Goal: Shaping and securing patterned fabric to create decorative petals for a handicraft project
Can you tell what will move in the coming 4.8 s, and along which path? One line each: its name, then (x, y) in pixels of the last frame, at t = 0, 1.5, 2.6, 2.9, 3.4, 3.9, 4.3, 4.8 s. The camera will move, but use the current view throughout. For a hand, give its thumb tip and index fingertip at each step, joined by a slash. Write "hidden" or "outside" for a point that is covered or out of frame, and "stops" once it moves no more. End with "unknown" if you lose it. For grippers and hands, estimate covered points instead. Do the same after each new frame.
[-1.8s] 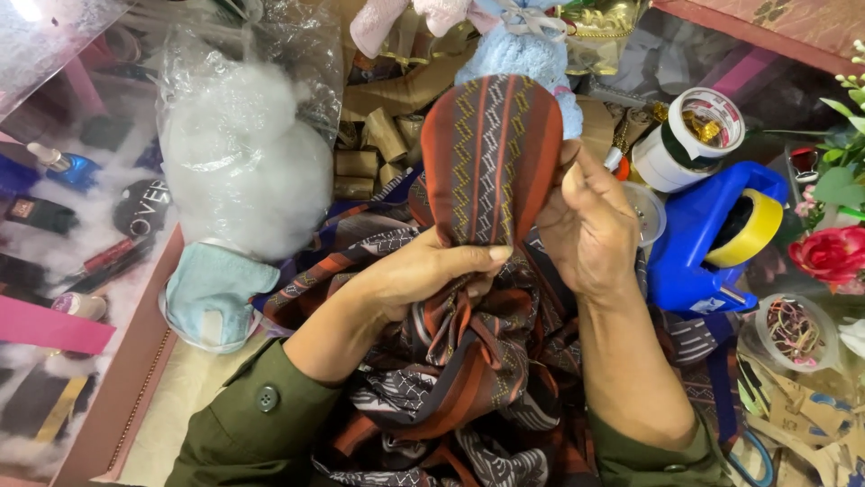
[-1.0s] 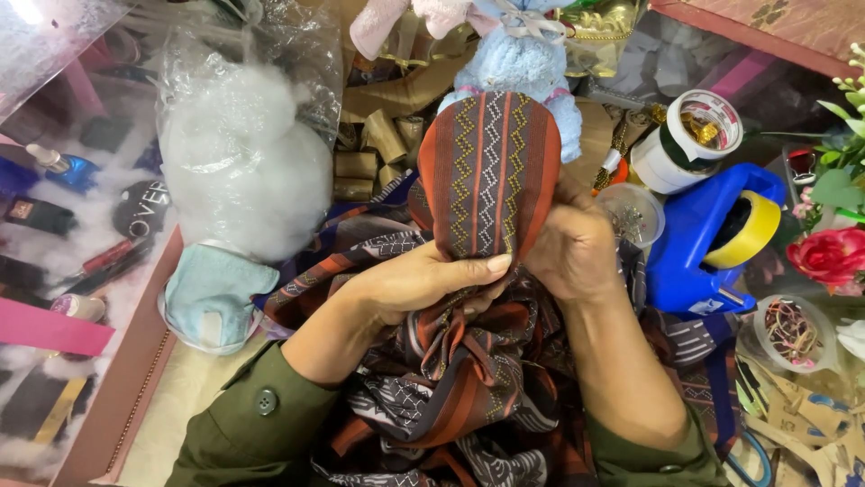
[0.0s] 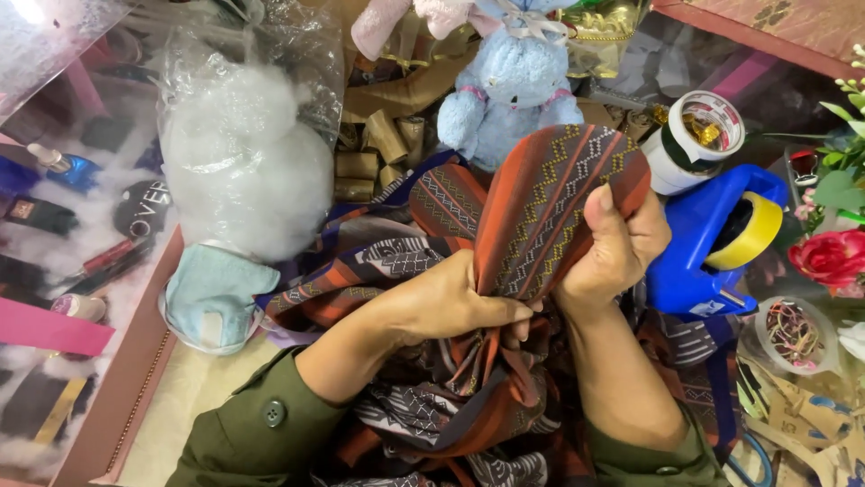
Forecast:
red and brown patterned fabric: (493, 349) (502, 351) (493, 342) (488, 329) (485, 317) (484, 331) stops
left hand: (532, 311)/(530, 319) (549, 292)/(519, 330) (530, 287)/(509, 309) (521, 270)/(499, 297) (508, 260)/(493, 272) (518, 283)/(492, 299) (518, 280)/(492, 300) (529, 276)/(513, 293)
right hand: (602, 188)/(601, 185) (608, 170)/(601, 190) (572, 158)/(574, 152) (537, 171)/(539, 155) (499, 199)/(504, 165) (551, 166)/(559, 148) (537, 190)/(534, 179) (514, 262)/(534, 256)

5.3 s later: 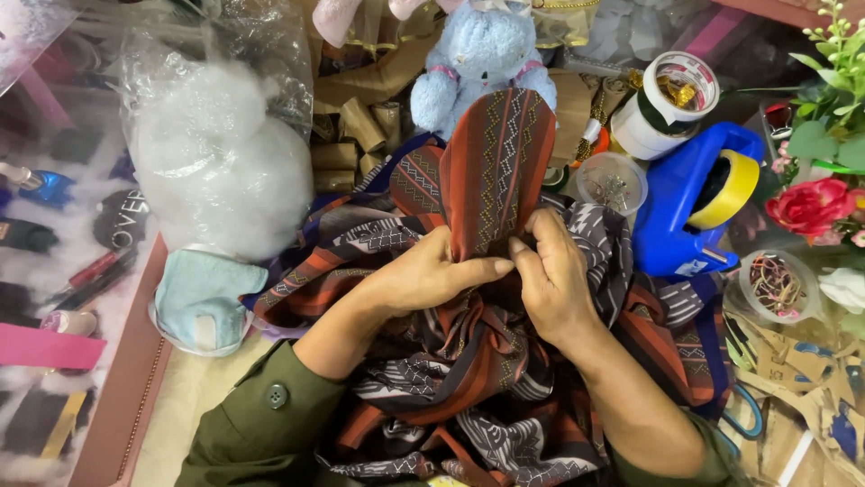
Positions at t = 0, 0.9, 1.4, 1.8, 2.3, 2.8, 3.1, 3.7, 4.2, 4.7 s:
red and brown patterned fabric: (476, 314) (481, 322) (481, 328) (482, 334) (486, 337) (489, 335) (491, 339) (489, 330) (479, 272) (473, 290)
left hand: (510, 266)/(505, 272) (507, 271)/(486, 298) (500, 282)/(483, 302) (500, 294)/(487, 306) (508, 296)/(487, 312) (516, 293)/(487, 313) (517, 298)/(473, 315) (520, 283)/(502, 307) (483, 223)/(490, 237) (496, 234)/(495, 255)
right hand: (518, 241)/(517, 240) (575, 201)/(557, 186) (559, 221)/(548, 194) (550, 225)/(554, 210) (578, 190)/(572, 186) (567, 211)/(569, 192) (579, 204)/(590, 192) (599, 183)/(595, 165) (430, 381)/(408, 352) (440, 391)/(488, 357)

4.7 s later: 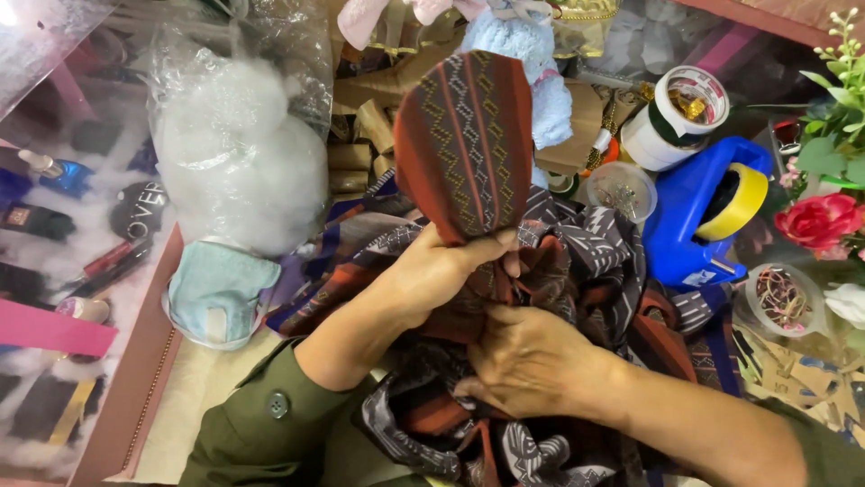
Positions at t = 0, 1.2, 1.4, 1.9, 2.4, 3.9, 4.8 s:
red and brown patterned fabric: (487, 291) (453, 310) (451, 311) (450, 329) (493, 329) (496, 334) (502, 331)
left hand: (513, 236)/(511, 256) (498, 219)/(504, 236) (501, 220)/(504, 243) (512, 235)/(499, 255) (520, 273)/(521, 279) (548, 291)/(525, 309) (535, 291)/(515, 297)
right hand: (450, 391)/(497, 359) (482, 292)/(483, 276) (486, 292)/(485, 314) (482, 313)/(477, 324) (535, 210)/(523, 197) (563, 179)/(566, 162) (584, 170)/(566, 171)

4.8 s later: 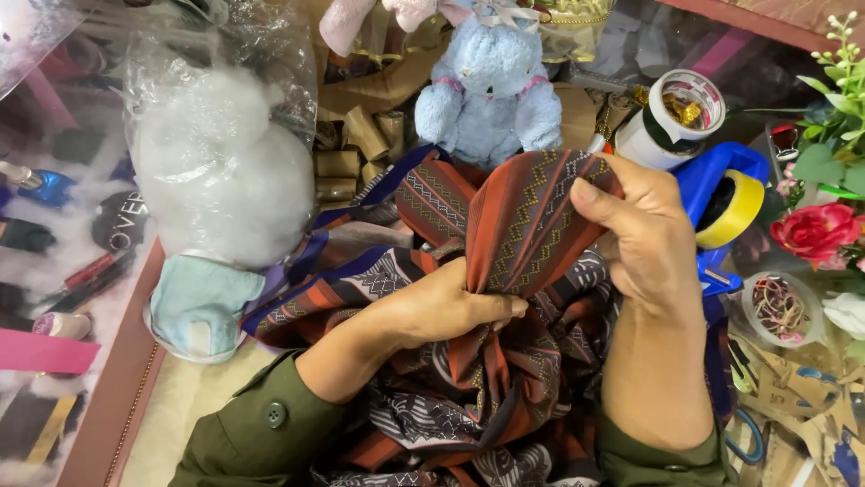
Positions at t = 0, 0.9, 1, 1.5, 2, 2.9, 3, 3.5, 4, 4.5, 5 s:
red and brown patterned fabric: (489, 349) (482, 333) (482, 332) (473, 317) (477, 328) (477, 347) (480, 352) (484, 373) (482, 350) (496, 342) (493, 341)
left hand: (524, 306)/(504, 313) (509, 287)/(494, 306) (509, 287)/(493, 307) (500, 266)/(482, 290) (508, 277)/(486, 298) (517, 305)/(492, 319) (510, 314)/(509, 297) (519, 330)/(504, 294) (516, 309)/(523, 293) (516, 301)/(528, 286) (513, 301)/(524, 291)
right hand: (573, 184)/(556, 183) (566, 180)/(551, 169) (556, 179)/(529, 174) (533, 194)/(515, 157) (521, 210)/(503, 180) (573, 165)/(562, 141) (629, 161)/(627, 143) (471, 269)/(537, 249) (860, 274)/outside (792, 313)/(769, 296) (815, 312)/(788, 299)

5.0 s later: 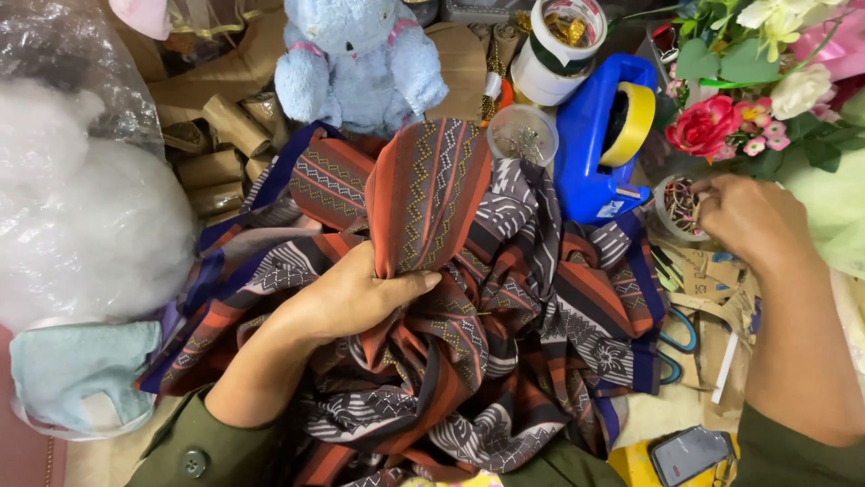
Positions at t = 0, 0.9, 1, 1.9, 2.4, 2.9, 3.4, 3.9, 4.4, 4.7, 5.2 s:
right hand: (718, 206)/(695, 198) (739, 216)/(727, 216) (727, 218)/(727, 213) (705, 209)/(692, 204) (704, 210)/(701, 219) (730, 205)/(718, 211) (700, 229)/(731, 236) (732, 196)/(728, 209) (722, 241)/(690, 235) (695, 227)/(684, 226) (684, 233)/(685, 242)

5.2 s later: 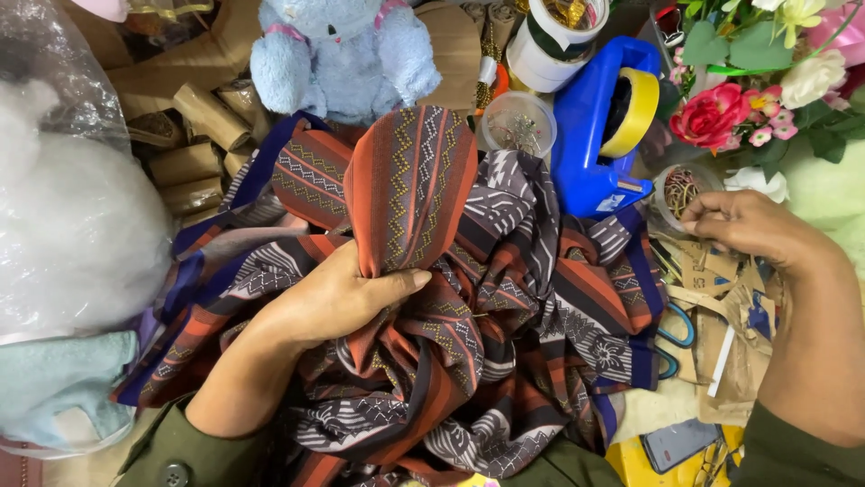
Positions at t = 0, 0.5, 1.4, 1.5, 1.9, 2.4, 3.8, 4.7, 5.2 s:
clear plastic tub of rubber bands: (684, 195) (684, 195) (684, 195) (684, 195) (684, 195) (684, 195) (684, 195) (664, 216) (522, 223)
right hand: (684, 225)/(684, 234) (715, 203)/(707, 208) (700, 225)/(681, 224) (687, 233)/(681, 228) (695, 233)/(684, 219) (684, 229)/(682, 226) (719, 195)/(709, 193) (698, 260)/(695, 259) (546, 274)/(533, 261)

